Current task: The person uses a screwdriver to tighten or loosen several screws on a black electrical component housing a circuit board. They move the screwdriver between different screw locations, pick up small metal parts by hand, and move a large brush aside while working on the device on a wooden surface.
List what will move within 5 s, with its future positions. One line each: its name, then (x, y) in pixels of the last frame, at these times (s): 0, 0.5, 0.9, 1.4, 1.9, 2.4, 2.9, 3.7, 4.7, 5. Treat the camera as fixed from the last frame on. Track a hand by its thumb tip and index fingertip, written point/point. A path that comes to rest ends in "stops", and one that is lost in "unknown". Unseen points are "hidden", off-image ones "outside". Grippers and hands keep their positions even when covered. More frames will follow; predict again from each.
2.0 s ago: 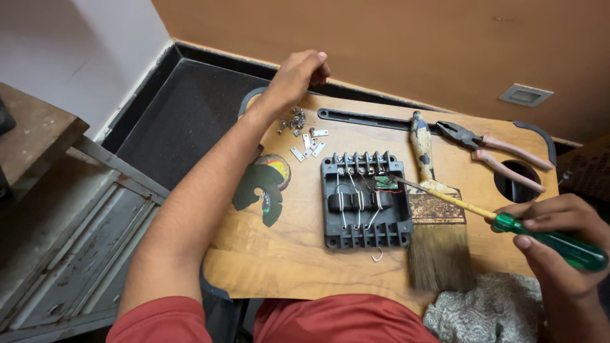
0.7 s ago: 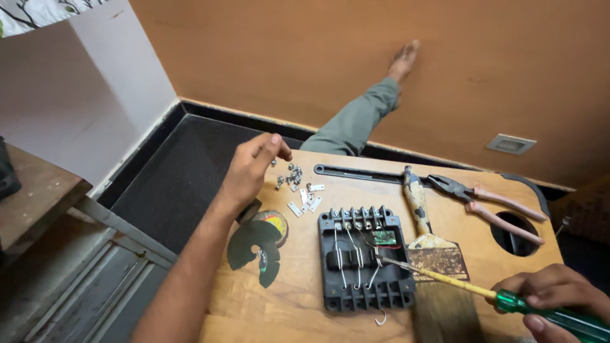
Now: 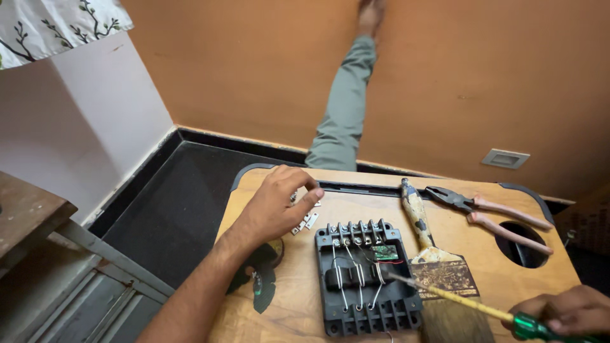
green screwdriver handle: (541, 332) (554, 254) (506, 174) (486, 181) (476, 181) (470, 193) (484, 204) (444, 200) (416, 216) (409, 201)
yellow screwdriver shaft: (452, 296) (457, 257) (405, 222) (400, 232) (399, 237) (403, 249) (420, 250) (398, 248) (391, 256) (382, 233)
black electrical component: (367, 278) (367, 278) (373, 284) (373, 281) (373, 283) (372, 271) (379, 280) (374, 277) (377, 287) (373, 299)
left hand: (319, 196)/(310, 193) (345, 221)/(343, 215) (347, 244)/(352, 229) (348, 246)/(354, 230) (349, 246)/(356, 231) (360, 228)/(364, 219) (363, 231)/(372, 220) (354, 228)/(363, 222) (359, 233)/(368, 216) (379, 244)/(379, 217)
right hand: (535, 316)/(538, 303) (545, 253)/(543, 239) (485, 176)/(513, 133) (471, 187)/(500, 133) (463, 198)/(472, 147) (508, 177)/(463, 181) (543, 150)/(491, 170) (437, 157)/(452, 195) (412, 181)/(424, 207) (416, 190)/(414, 166)

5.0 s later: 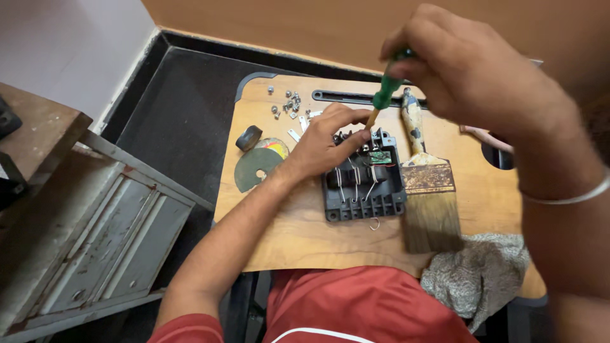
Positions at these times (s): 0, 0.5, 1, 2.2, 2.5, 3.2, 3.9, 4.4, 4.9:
green screwdriver handle: (391, 83) (391, 88) (394, 100) (391, 99) (393, 92) (397, 88) (401, 84) (402, 93) (419, 86)
left hand: (369, 136)/(371, 116) (382, 132)/(362, 126) (385, 142)/(364, 127) (383, 141)/(375, 127) (385, 146)/(358, 132) (381, 135)/(378, 118) (381, 137)/(368, 126) (349, 157)/(355, 141) (360, 160)/(356, 144)
right hand: (397, 74)/(396, 53) (393, 88)/(401, 61) (380, 92)/(400, 50) (406, 101)/(383, 83) (387, 103)/(404, 68) (410, 95)/(393, 67) (384, 97)/(395, 47) (416, 103)/(400, 77) (424, 95)/(419, 59)

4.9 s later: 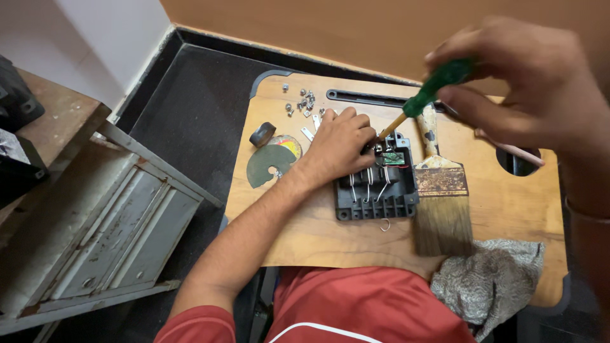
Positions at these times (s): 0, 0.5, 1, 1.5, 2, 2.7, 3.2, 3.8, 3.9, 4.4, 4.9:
green screwdriver handle: (438, 84) (529, 75) (519, 86) (503, 97) (497, 88) (595, 44) (488, 80) (452, 80) (439, 82) (427, 98) (458, 90)
yellow screwdriver shaft: (392, 127) (437, 128) (433, 131) (422, 139) (417, 131) (422, 96) (332, 56) (331, 36) (334, 38) (346, 34) (370, 28)
left hand: (372, 159)/(368, 143) (371, 157)/(369, 139) (364, 130)/(359, 121) (329, 111)/(324, 104) (332, 114)/(334, 102) (421, 114)/(410, 115) (254, 28)/(293, 31) (263, 18)/(306, 26) (276, 17)/(317, 28) (301, 8)/(341, 24) outside
right hand: (443, 93)/(441, 57) (541, 71)/(547, 37) (529, 85)/(538, 55) (509, 94)/(525, 71) (508, 83)/(528, 63) outside (505, 83)/(523, 66) (457, 95)/(490, 81) (445, 100)/(473, 85) (430, 115)/(446, 102) (451, 107)/(487, 86)

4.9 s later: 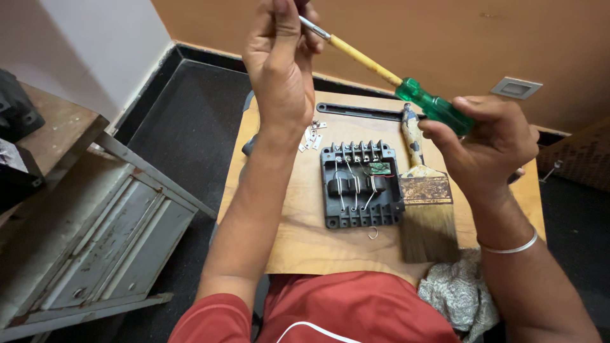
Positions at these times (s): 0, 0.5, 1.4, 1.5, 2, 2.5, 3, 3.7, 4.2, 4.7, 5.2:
green screwdriver handle: (435, 107) (439, 107) (443, 110) (440, 109) (468, 98) (480, 88) (425, 99) (386, 111) (396, 98) (382, 99) (367, 100)
yellow screwdriver shaft: (351, 50) (357, 56) (373, 66) (371, 64) (383, 61) (405, 135) (376, 140) (359, 145) (364, 141) (359, 150) (350, 144)
left hand: (282, 6)/(306, 7) (287, 12)/(314, 24) (305, 24)/(324, 35) (302, 22)/(324, 36) (324, 31)/(345, 44) (343, 147)/(346, 141) (339, 158)/(345, 151) (340, 162)/(346, 152) (341, 165)/(347, 157) (336, 158)/(347, 148) (344, 145)/(350, 130)
right hand: (429, 122)/(460, 103) (428, 120)/(466, 108) (434, 117)/(473, 115) (428, 116)/(466, 116) (458, 104)/(494, 96) (525, 70)/(493, 65) (471, 78)/(438, 83) (403, 69)/(388, 94) (401, 44)/(413, 87) (390, 86)/(414, 114) (349, 94)/(374, 70)

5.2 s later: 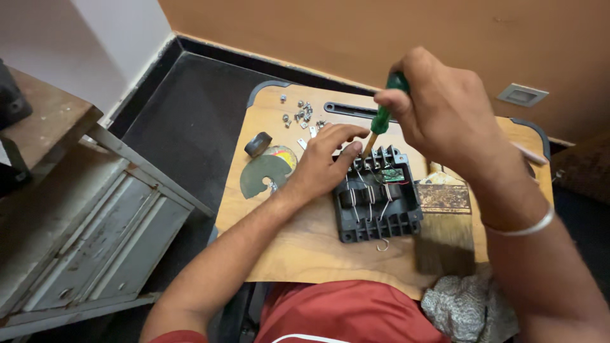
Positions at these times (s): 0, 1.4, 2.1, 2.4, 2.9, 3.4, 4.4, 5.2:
green screwdriver handle: (389, 101) (394, 116) (392, 121) (401, 106) (401, 108) (397, 107) (389, 115) (400, 117)
left hand: (358, 147)/(365, 131) (382, 148)/(382, 138) (382, 150)/(383, 139) (378, 146)/(384, 139) (385, 150)/(383, 137) (387, 153)/(378, 141) (388, 153)/(385, 136) (373, 180)/(375, 146)
right hand: (371, 94)/(398, 70) (397, 114)/(397, 91) (425, 115)/(398, 108) (403, 116)/(420, 82) (410, 115)/(422, 89) (411, 114)/(429, 89) (393, 137)/(375, 100) (406, 136)/(394, 102)

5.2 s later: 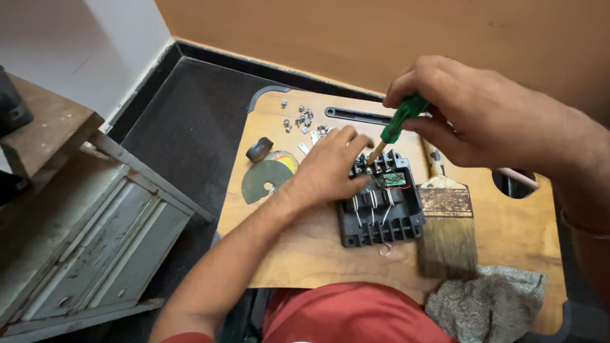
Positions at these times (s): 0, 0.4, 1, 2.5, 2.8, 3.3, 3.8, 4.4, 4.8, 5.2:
green screwdriver handle: (403, 116) (402, 117) (464, 82) (422, 126) (410, 122) hidden hidden (364, 143) (405, 118) (401, 115)
yellow screwdriver shaft: (376, 153) (375, 153) (379, 121) (374, 155) (368, 156) (367, 150) (361, 152) (358, 158) (377, 153) (379, 148)
black electrical component: (379, 201) (379, 201) (379, 201) (378, 198) (379, 198) (385, 187) (388, 188) (382, 195) (382, 204) (380, 203)
large paint brush: (444, 200) (444, 200) (444, 200) (444, 200) (444, 200) (448, 230) (450, 230) (460, 201) stops
left hand: (374, 179)/(376, 145) (360, 176)/(361, 161) (345, 148)/(343, 138) (340, 157)/(340, 149) (346, 169)/(349, 157) (357, 186)/(349, 152) (387, 241)/(341, 156) (363, 242)/(349, 152) (349, 242)/(360, 158) (388, 156)/(381, 147)
right hand: (409, 136)/(396, 102) (400, 132)/(393, 104) (450, 98)/(462, 61) (422, 121)/(417, 99) (445, 85)/(413, 113) (418, 61)/(412, 108) (396, 60)/(400, 103) (358, 115)/(378, 112) (422, 117)/(405, 107) (441, 94)/(418, 90)

